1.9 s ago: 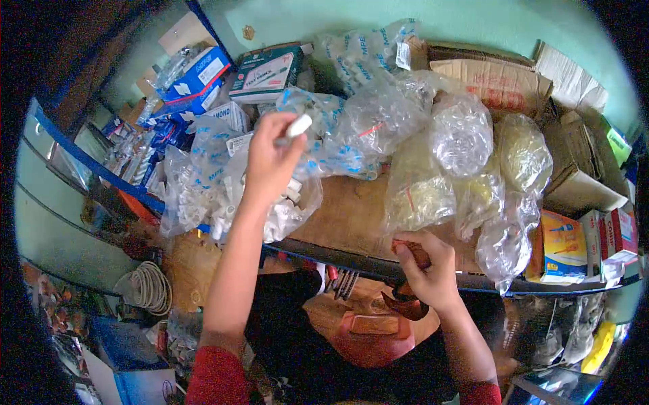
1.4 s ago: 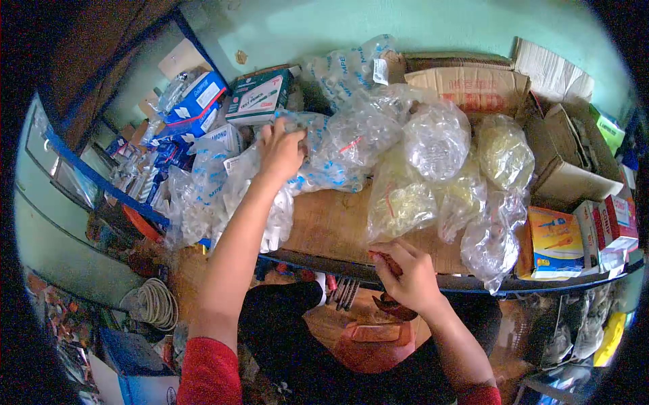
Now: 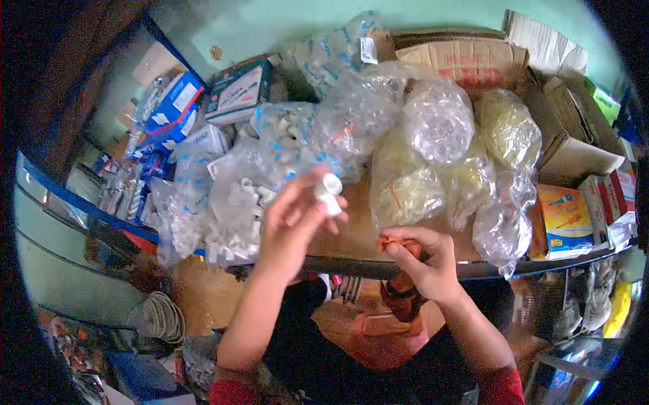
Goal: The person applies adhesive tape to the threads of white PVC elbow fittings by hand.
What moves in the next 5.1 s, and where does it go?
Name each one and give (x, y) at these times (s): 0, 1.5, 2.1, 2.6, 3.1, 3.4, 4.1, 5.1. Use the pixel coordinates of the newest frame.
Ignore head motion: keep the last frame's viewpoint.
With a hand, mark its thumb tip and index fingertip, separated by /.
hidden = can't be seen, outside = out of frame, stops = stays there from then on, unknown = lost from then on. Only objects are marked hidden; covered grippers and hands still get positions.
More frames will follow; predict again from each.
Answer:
orange-brown cloth: (402, 271) (374, 281) (371, 283) (370, 299) (365, 285) (358, 283) (380, 279) (380, 283)
white PVC elbow fitting: (329, 193) (355, 249) (356, 258) (356, 270) (351, 251) (345, 250) (358, 263) (358, 270)
left hand: (324, 203)/(325, 173) (360, 262)/(359, 236) (359, 271)/(364, 243) (355, 285)/(370, 255) (357, 269)/(361, 238) (345, 254)/(356, 242) (366, 266)/(362, 255) (366, 279)/(350, 266)
right hand: (391, 249)/(388, 235) (377, 253)/(373, 245) (378, 266)/(375, 256) (371, 277)/(360, 265) (374, 261)/(371, 255) (368, 267)/(370, 247) (369, 269)/(380, 261) (367, 276)/(368, 267)

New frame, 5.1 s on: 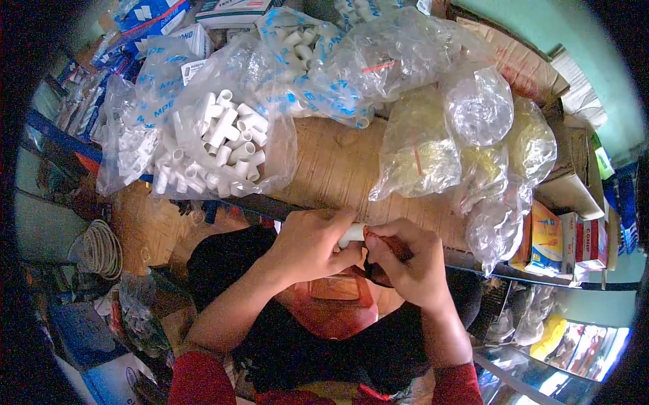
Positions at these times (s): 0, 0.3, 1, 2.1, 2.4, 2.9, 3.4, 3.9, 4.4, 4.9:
orange-brown cloth: (383, 258) (380, 263) (368, 267) (358, 256) (358, 260) (359, 265) (361, 269) (379, 258) (389, 265) (392, 265)
white PVC elbow fitting: (351, 235) (354, 239) (354, 250) (359, 221) (359, 214) (361, 231) (359, 230) (332, 213) (287, 54) hidden
left hand: (359, 247)/(343, 227) (359, 256)/(348, 227) (350, 259)/(347, 238) (357, 231)/(365, 211) (360, 224)/(361, 200) (360, 239)/(370, 221) (357, 242)/(368, 222) (334, 230)/(331, 199) (288, 73)/(281, 35) (292, 55)/(307, 37)
right hand: (369, 246)/(371, 235) (373, 241)/(373, 234) (363, 250)/(359, 235) (377, 232)/(382, 218) (380, 230)/(384, 227) (374, 249)/(372, 217) (375, 241)/(374, 214) (372, 236)/(373, 220) (384, 238)/(387, 227) (382, 241)/(387, 228)

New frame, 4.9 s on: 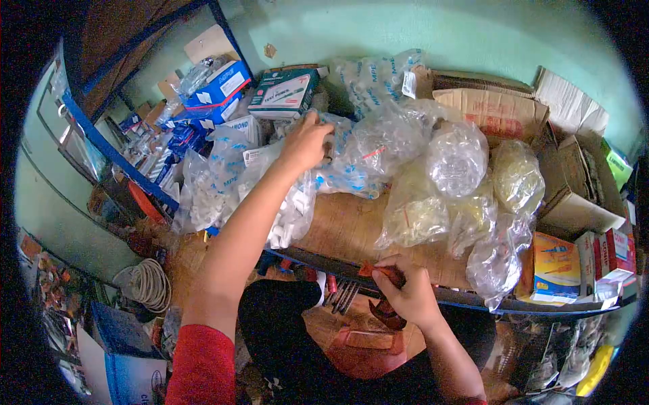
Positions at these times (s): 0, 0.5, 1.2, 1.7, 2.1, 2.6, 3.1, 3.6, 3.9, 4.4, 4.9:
orange-brown cloth: (386, 294) (388, 295) (389, 294) (385, 281) (371, 282) (373, 289) (361, 290) (359, 291) (356, 281) (360, 288) (363, 285)
white PVC elbow fitting: hidden hidden (314, 103) (363, 269) (357, 259) (358, 264) (355, 270) (356, 261) (354, 257) (355, 259) (358, 266)
left hand: (319, 147)/(328, 132) (320, 141)/(326, 133) (315, 108)/(315, 91) (360, 263)/(374, 253) (356, 264)/(358, 251) (358, 271)/(364, 256) (354, 278)/(361, 264) (359, 269)/(363, 255) (354, 265)/(359, 251) (359, 267)/(362, 255) (361, 273)/(355, 263)
right hand: (378, 275)/(382, 266) (378, 275)/(380, 266) (380, 269)/(380, 264) (381, 280)/(387, 272) (366, 274)/(368, 262) (377, 273)/(384, 264) (369, 279)/(374, 257) (372, 268)/(374, 267) (369, 273)/(367, 265) (371, 270)/(371, 269) (373, 273)/(373, 267)

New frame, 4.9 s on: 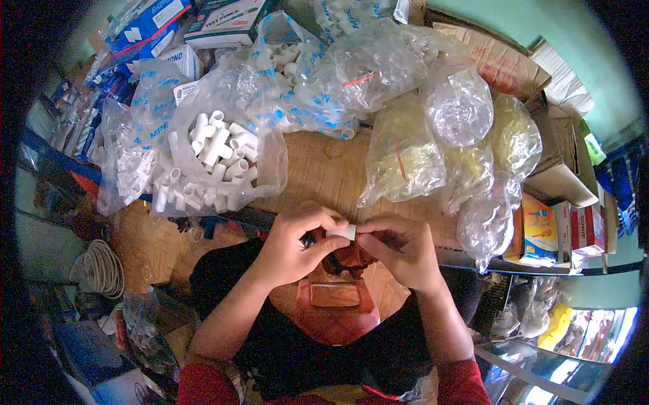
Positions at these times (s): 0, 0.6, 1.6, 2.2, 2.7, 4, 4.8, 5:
orange-brown cloth: (350, 257) (354, 264) (375, 266) (376, 250) (369, 251) (354, 253) (349, 257) (355, 256)
white PVC elbow fitting: (341, 232) (340, 237) (358, 245) (332, 213) (337, 213) (332, 218) (339, 223) (344, 226)
left hand: (345, 242)/(337, 229) (342, 252)/(336, 236) (361, 255)/(357, 237) (329, 217)/(328, 189) (337, 224)/(334, 197) (336, 227)/(323, 210) (340, 234)/(324, 219) (344, 234)/(332, 222)
right hand: (362, 240)/(361, 233) (360, 236)/(366, 224) (374, 249)/(383, 232) (374, 239)/(376, 213) (361, 244)/(365, 229) (360, 236)/(356, 225) (366, 229)/(360, 228) (369, 237)/(366, 230)

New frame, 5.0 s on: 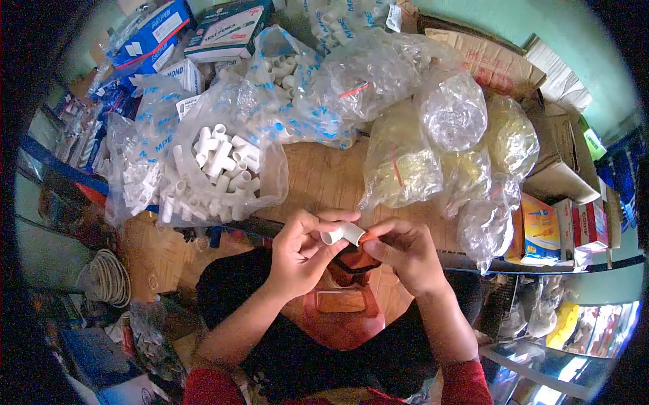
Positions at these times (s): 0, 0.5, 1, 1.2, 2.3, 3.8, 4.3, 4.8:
orange-brown cloth: (355, 261) (359, 271) (351, 261) (358, 255) (369, 267) (350, 261) (341, 266) (344, 267)
white PVC elbow fitting: (343, 233) (351, 241) (333, 227) (333, 230) (338, 233) (337, 233) (327, 230) (334, 234)
left hand: (343, 240)/(331, 229) (351, 250)/(344, 230) (337, 235)/(333, 211) (336, 240)/(340, 212) (341, 242)/(337, 223) (344, 240)/(342, 222) (331, 228)/(330, 227) (338, 234)/(336, 231)
right hand: (368, 243)/(364, 237) (365, 248)/(356, 233) (378, 236)/(376, 219) (377, 241)/(373, 225) (362, 248)/(365, 241) (363, 241)/(365, 237) (349, 252)/(351, 242) (354, 247)/(361, 237)

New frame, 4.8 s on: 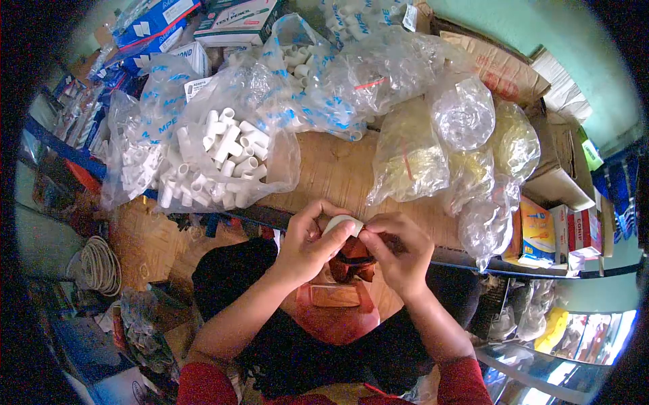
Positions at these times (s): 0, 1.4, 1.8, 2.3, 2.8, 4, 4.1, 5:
orange-brown cloth: (353, 258) (360, 263) (385, 249) (353, 254) (360, 266) (367, 272) (369, 273) (363, 276)
white PVC elbow fitting: (344, 224) (343, 221) (319, 213) (326, 232) (331, 235) (344, 249) stops
left hand: (349, 224)/(345, 221) (347, 225)/(350, 209) (333, 216)/(328, 203) (337, 238)/(348, 210) (342, 246)/(349, 219) (349, 254)/(354, 238) (348, 253)/(353, 238) (343, 254)/(356, 227)
right hand: (363, 238)/(371, 228) (357, 242)/(363, 231) (386, 229)/(391, 201) (363, 240)/(355, 231) (357, 247)/(353, 233) (360, 251)/(364, 236) (360, 253)/(364, 243) (361, 250)/(363, 247)

